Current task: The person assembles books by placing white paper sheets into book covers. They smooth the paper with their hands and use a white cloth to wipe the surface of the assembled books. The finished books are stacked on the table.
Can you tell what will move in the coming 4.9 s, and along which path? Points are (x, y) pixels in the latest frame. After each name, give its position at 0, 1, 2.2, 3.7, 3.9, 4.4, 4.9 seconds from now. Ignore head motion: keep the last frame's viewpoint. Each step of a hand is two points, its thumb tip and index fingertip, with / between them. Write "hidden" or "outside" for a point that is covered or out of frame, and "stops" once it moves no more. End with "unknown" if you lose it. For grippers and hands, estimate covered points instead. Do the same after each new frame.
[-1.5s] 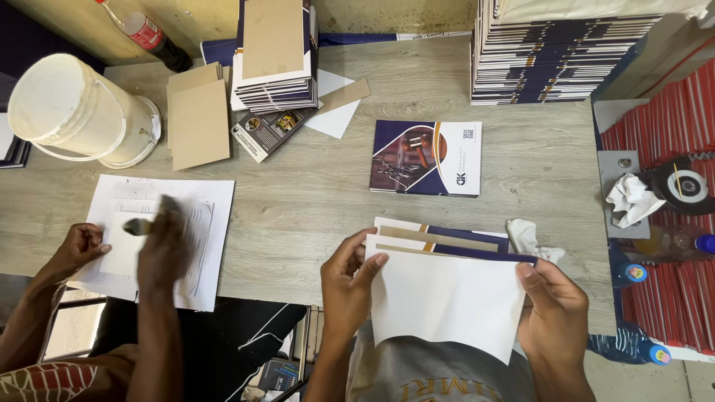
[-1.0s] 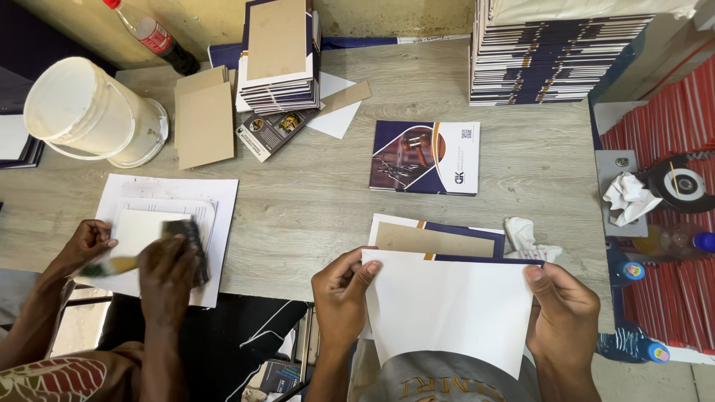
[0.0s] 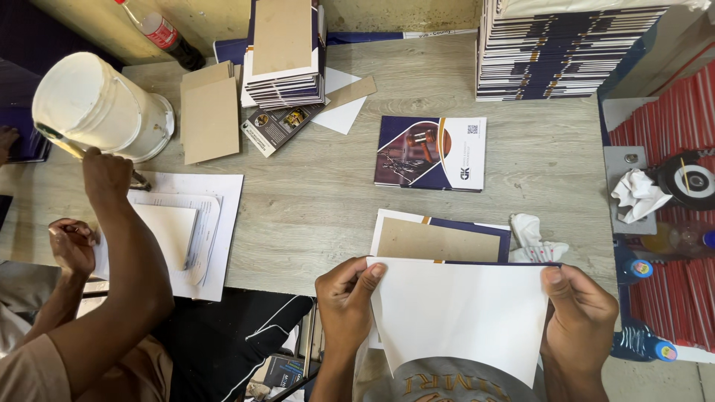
white cloth: (534, 240) (534, 240) (534, 240) hidden (374, 344) (395, 303) (452, 250)
white paper sheet: (460, 315) (461, 313) (441, 252) (446, 243) (435, 252) stops
navy and white book cover: (475, 264) (465, 261) (441, 252) (446, 243) (435, 252) stops
left hand: (381, 265)/(384, 274) (380, 271)/(389, 274) (498, 269)/(467, 218) (507, 323)/(496, 264) (478, 280)/(485, 261) (363, 216)/(380, 198) (396, 222)/(367, 204)
right hand: (548, 265)/(541, 289) (550, 259)/(540, 263) (500, 291)/(524, 314) (366, 285)/(376, 288) (377, 348)/(406, 345) (406, 300)/(419, 307) (459, 226)/(477, 240)

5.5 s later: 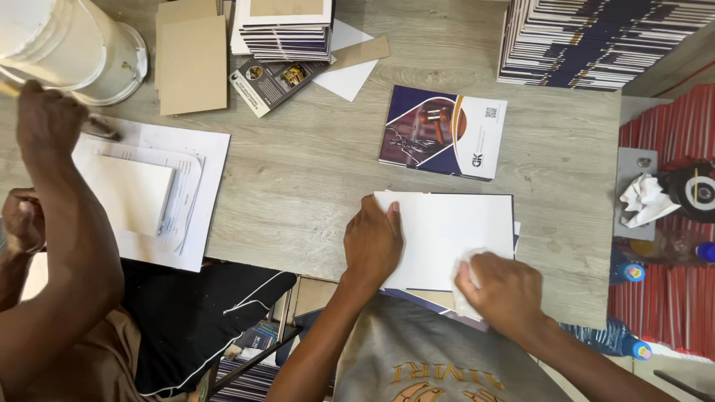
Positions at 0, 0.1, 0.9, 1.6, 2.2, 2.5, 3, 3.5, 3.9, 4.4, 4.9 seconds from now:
white cloth: (467, 285) (478, 282) (544, 230) stops
white paper sheet: (447, 240) (447, 242) (453, 212) (442, 151) (448, 157) (460, 135) (452, 139) (445, 142) stops
navy and white book cover: (447, 240) (447, 242) (453, 212) (442, 150) (448, 157) (461, 128) (457, 143) (445, 142) stops
stack of printed book covers: (442, 132) (442, 132) (442, 132) (442, 132) (452, 109) (465, 116) (458, 140) (445, 145) stops
left hand: (394, 206)/(380, 209) (394, 206)/(381, 212) (385, 189)/(370, 153) (410, 113)/(390, 112) (414, 116)/(412, 106) (415, 114)/(413, 84) (405, 143)/(400, 138) (405, 134)/(389, 119) (442, 140)/(422, 112) (445, 148)/(440, 116) (393, 130)/(372, 102)
right hand: (470, 260)/(482, 282) (487, 257)/(497, 284) (509, 215)/(514, 183) (488, 152)/(497, 143) (483, 152)/(504, 133) (490, 151)/(518, 119) (493, 159)/(508, 159) (475, 148)/(491, 147) (476, 150)/(517, 119) (459, 150)/(477, 121) (543, 195)/(545, 171)

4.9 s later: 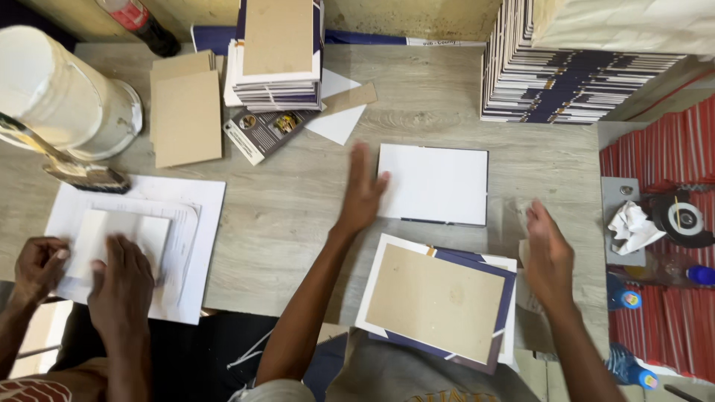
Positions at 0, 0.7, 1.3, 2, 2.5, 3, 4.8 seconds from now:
stack of cardboard-backed book covers: (437, 301) (448, 308) (454, 323) (456, 323) (459, 332) stops
white paper sheet: hidden hidden hidden (273, 224) (273, 224) (275, 221) (311, 277)
navy and white book cover: (437, 301) (448, 308) (454, 322) (455, 322) (456, 328) stops
left hand: (387, 174)/(365, 147) (390, 283)/(379, 257) (405, 311)/(376, 258) (400, 251)/(406, 247) (276, 205)/(261, 197) (256, 208)/(254, 194) (318, 288)/(303, 273)
right hand: (537, 231)/(537, 206) (506, 300)/(519, 264) (499, 300)/(525, 259) (505, 276)/(504, 254) (546, 273)/(543, 256) (550, 271)/(542, 263) (417, 319)/(414, 303)

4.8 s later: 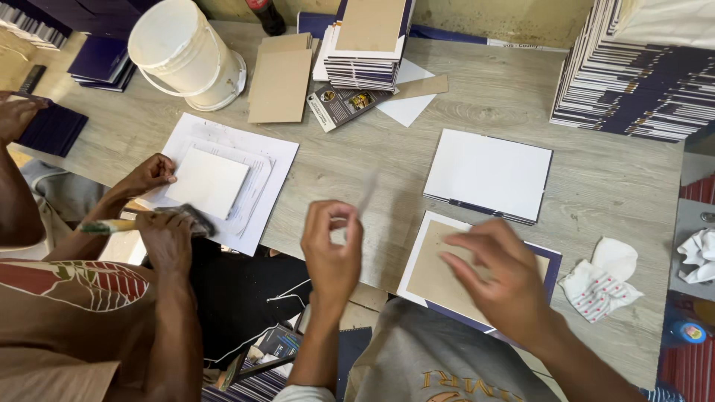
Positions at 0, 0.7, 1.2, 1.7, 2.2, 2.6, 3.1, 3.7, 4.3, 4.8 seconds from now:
white paper sheet: (363, 199) (435, 314) (487, 364) (495, 309) (485, 281) (490, 285) (495, 291) (490, 302) stops
navy and white book cover: (469, 274) (469, 274) (469, 274) (469, 274) (469, 274) (502, 233) (519, 242) (528, 253) (520, 257) (532, 254)
left hand: (364, 222)/(355, 209) (449, 286)/(463, 276) (484, 327)/(490, 320) (409, 258)/(403, 263) (430, 230)/(418, 215) (440, 244)/(423, 238) (439, 242)/(434, 224) (426, 245)/(429, 235) (417, 249)/(424, 243) (415, 247)/(423, 241)
right hand: (447, 259)/(448, 241) (460, 316)/(458, 316) (509, 360)/(510, 357) (597, 344)/(593, 335) (550, 276)/(577, 266) (546, 286)/(568, 268) (575, 279)/(580, 268) (577, 283)/(574, 278) (584, 286)/(572, 299) (618, 290)/(583, 273)

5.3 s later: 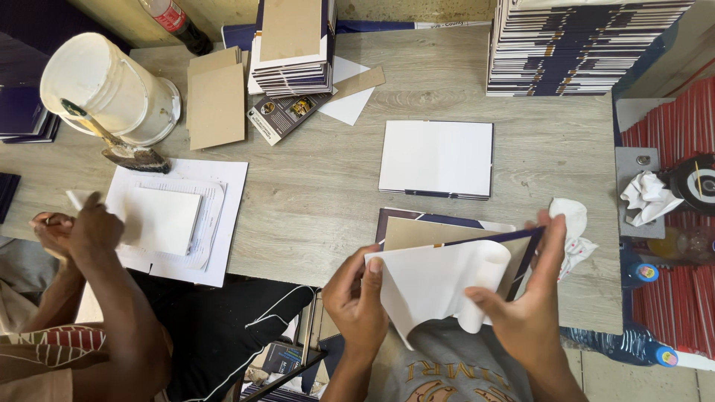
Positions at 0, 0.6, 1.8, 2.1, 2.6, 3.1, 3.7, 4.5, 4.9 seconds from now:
white cloth: (571, 232) (571, 232) (571, 232) (571, 232) (571, 232) (503, 270) (492, 225) (395, 280) (493, 233)
white paper sheet: (438, 285) (440, 291) (447, 270) (448, 271) (445, 268) (443, 271) (438, 269) (458, 267) (448, 271)
navy and white book cover: (503, 251) (458, 244) (448, 267) (445, 284) (448, 279) (431, 267) (376, 257) (406, 261) (381, 261)
left hand: (375, 261)/(382, 253) (351, 254)/(359, 245) (440, 302)/(399, 251) (427, 299)/(390, 253) (482, 324)/(452, 269) (451, 315)/(462, 288) (478, 311)/(489, 292) (490, 332)/(502, 331) (421, 248)/(391, 213)
right hand: (471, 290)/(555, 216) (529, 246)/(522, 261) (512, 291)/(515, 316) (513, 289)/(514, 316) (519, 287)/(517, 307) (523, 282)/(526, 284) (503, 220)/(518, 236) (423, 292)/(431, 297) (497, 240)/(508, 250)

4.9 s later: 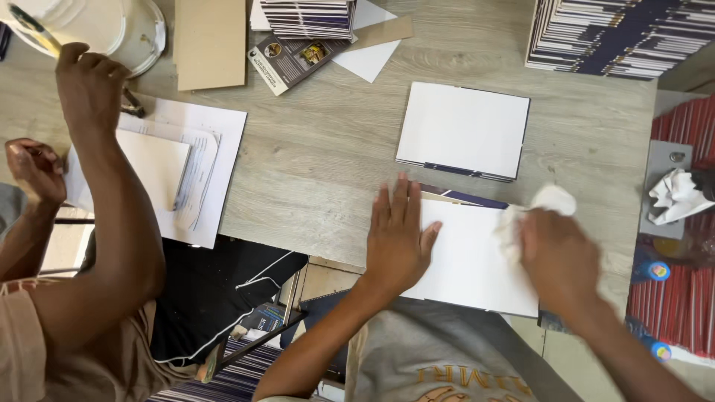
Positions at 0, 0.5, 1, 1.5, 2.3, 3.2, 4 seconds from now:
white cloth: (527, 221) (530, 238) (526, 238) (570, 215) stops
stack of printed book covers: (463, 132) (463, 132) (463, 132) (463, 132) (463, 132) (477, 141) (490, 130)
white paper sheet: (469, 255) (471, 260) (471, 255) (473, 255) (496, 215) hidden hidden
navy and white book cover: (469, 255) (468, 260) (468, 256) (470, 254) (491, 216) (476, 145) (488, 137)
left hand: (442, 227)/(416, 186) (429, 211)/(397, 189) (426, 209)/(399, 190) (423, 210)/(397, 186) (420, 196)/(418, 178) (445, 110)/(442, 103) (430, 116)/(426, 106)
right hand: (521, 227)/(530, 239) (511, 241)/(523, 252) (512, 232)/(525, 251) (561, 186)/(586, 186) (582, 249)/(583, 243) (514, 154)/(531, 140) (524, 149)/(540, 139)

